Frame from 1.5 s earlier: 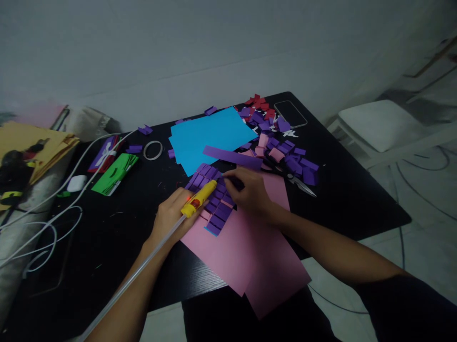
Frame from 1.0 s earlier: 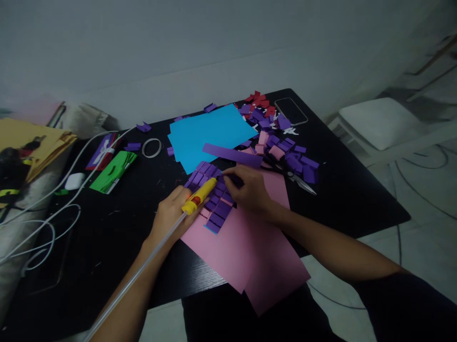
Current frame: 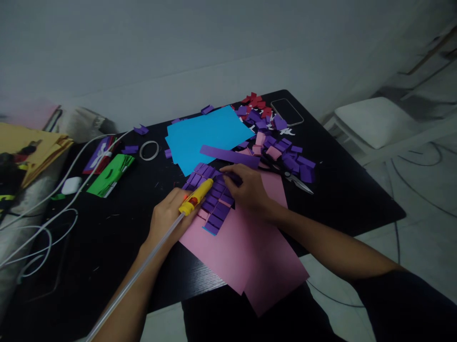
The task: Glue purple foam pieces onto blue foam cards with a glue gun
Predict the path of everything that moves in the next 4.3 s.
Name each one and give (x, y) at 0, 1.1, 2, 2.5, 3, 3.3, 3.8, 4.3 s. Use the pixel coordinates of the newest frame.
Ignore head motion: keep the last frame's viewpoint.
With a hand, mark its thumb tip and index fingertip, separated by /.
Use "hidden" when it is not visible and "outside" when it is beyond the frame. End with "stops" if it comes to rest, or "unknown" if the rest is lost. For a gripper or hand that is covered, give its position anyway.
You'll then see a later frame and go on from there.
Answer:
yellow hot glue gun: (196, 197) (174, 186) (183, 190) (184, 191) (172, 190) (173, 195) (181, 202) (183, 207)
narrow purple foam strip: (230, 177) (203, 205) (207, 207) (208, 208) (208, 208) (207, 200) (213, 201) (219, 209)
left hand: (197, 202)/(195, 199) (193, 189)/(192, 199) (201, 201)/(191, 197) (201, 202)/(192, 200) (191, 192)/(187, 196) (186, 195)/(183, 198) (192, 203)/(186, 198) (192, 208)/(191, 214)
right hand: (226, 176)/(218, 173) (207, 211)/(205, 201) (203, 205)/(209, 202) (203, 208)/(210, 203) (203, 208)/(208, 205) (210, 194)/(208, 189) (214, 187)/(215, 184) (213, 190)/(214, 192)

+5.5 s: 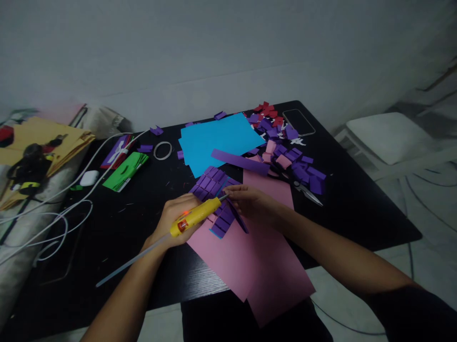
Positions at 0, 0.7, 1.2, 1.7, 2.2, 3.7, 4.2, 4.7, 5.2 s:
yellow hot glue gun: (196, 217) (196, 217) (189, 195) (194, 198) (196, 199) (187, 197) (190, 206) (194, 208) (197, 210)
narrow purple foam strip: (237, 213) (240, 214) (221, 218) (220, 222) (221, 223) (222, 218) (226, 216) (230, 215) (235, 210)
left hand: (206, 213)/(202, 222) (206, 213)/(205, 221) (202, 197)/(199, 201) (211, 210)/(202, 206) (211, 210)/(205, 207) (205, 198)/(198, 200) (208, 206)/(197, 201) (210, 208)/(198, 209) (211, 211)/(201, 211)
right hand: (226, 195)/(224, 195) (226, 197)/(222, 198) (216, 204)/(218, 204) (211, 210)/(218, 204) (211, 213)/(215, 216) (217, 203)/(219, 202) (221, 195)/(222, 199) (223, 193)/(222, 197) (225, 193)/(222, 194)

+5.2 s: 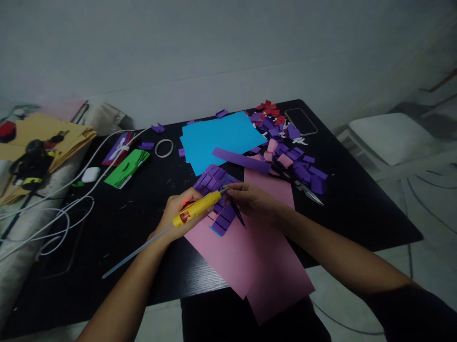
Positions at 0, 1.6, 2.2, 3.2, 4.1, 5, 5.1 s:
yellow hot glue gun: (198, 208) (186, 202) (187, 202) (194, 204) (181, 188) (169, 185) (169, 186)
narrow purple foam strip: (236, 208) (228, 215) (238, 194) (230, 198) (221, 202) (226, 199) (226, 199)
left hand: (212, 209)/(202, 209) (204, 199)/(193, 202) (204, 200)/(193, 203) (207, 203)/(197, 206) (199, 188)/(189, 195) (196, 191)/(179, 191) (196, 191)/(179, 191)
right hand: (226, 191)/(223, 193) (219, 204)/(221, 202) (246, 176)/(237, 179) (229, 187)/(226, 182) (213, 188)/(213, 192) (248, 168)/(249, 171) (259, 165)/(260, 167)

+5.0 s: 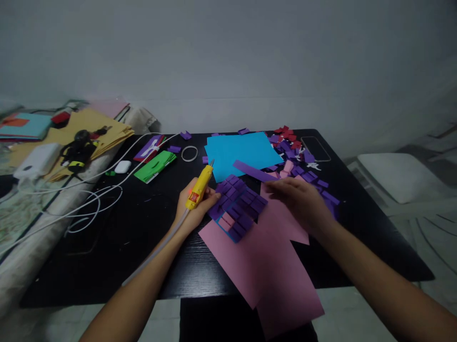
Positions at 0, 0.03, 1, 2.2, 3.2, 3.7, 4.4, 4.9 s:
yellow hot glue gun: (200, 186) (199, 186) (199, 186) (198, 188) (208, 191) (205, 189) stops
narrow purple foam strip: (245, 207) (245, 207) (245, 207) (233, 202) (233, 205) (229, 205) stops
left hand: (222, 195)/(207, 193) (222, 195)/(207, 193) (221, 193)/(207, 190) (222, 195)/(209, 192) (218, 195)/(211, 194) (222, 194)/(212, 195) (226, 209)/(213, 197) (224, 208)/(212, 197)
right hand: (274, 182)/(272, 184) (283, 181)/(282, 182) unknown

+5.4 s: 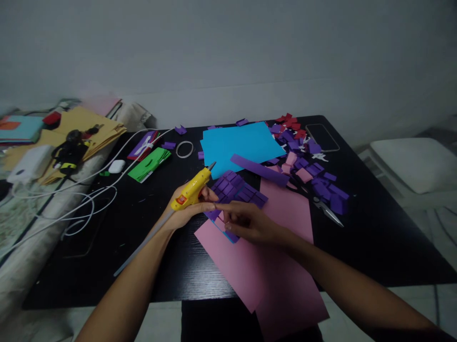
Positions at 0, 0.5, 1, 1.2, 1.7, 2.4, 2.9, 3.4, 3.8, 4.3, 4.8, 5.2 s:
yellow hot glue gun: (191, 189) (193, 187) (193, 187) (193, 187) (188, 183) (196, 190) (183, 182) (191, 186) (195, 189) (196, 187) (203, 188) (208, 192)
left hand: (216, 206)/(204, 195) (218, 206)/(206, 197) (217, 205)/(206, 196) (216, 205)/(206, 196) (213, 199)/(203, 195) (218, 206)/(208, 201) (209, 188)/(198, 188) (216, 198)/(204, 193) (221, 204)/(207, 195) (217, 196)/(207, 193) (219, 193)/(212, 195) (223, 206)/(213, 199)
right hand: (224, 227)/(210, 208) (224, 228)/(209, 210) (224, 228)/(210, 208) (224, 229)/(210, 209) (231, 215)/(214, 203) (232, 218)/(213, 212) (229, 216)/(216, 201) (230, 217)/(215, 203) (224, 221)/(213, 205) (233, 205)/(225, 196) (237, 199)/(230, 196) (236, 197)/(234, 195)

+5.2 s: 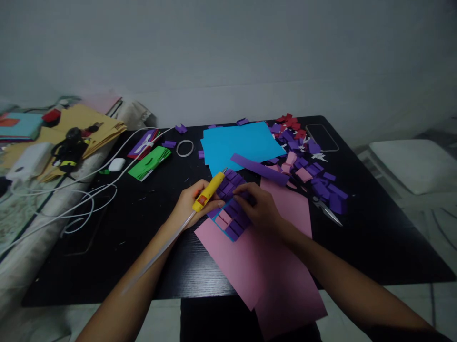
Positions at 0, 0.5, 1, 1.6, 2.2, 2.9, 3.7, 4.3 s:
narrow purple foam strip: (227, 198) (229, 195) (232, 197) (233, 208) (232, 216) (234, 217) (235, 217) (238, 218)
left hand: (223, 205)/(214, 198) (222, 200)/(210, 195) (225, 201)/(212, 197) (212, 192)/(208, 196) (216, 195)/(213, 198) (216, 196)/(211, 193) (220, 204)/(213, 206) (217, 204)/(211, 205)

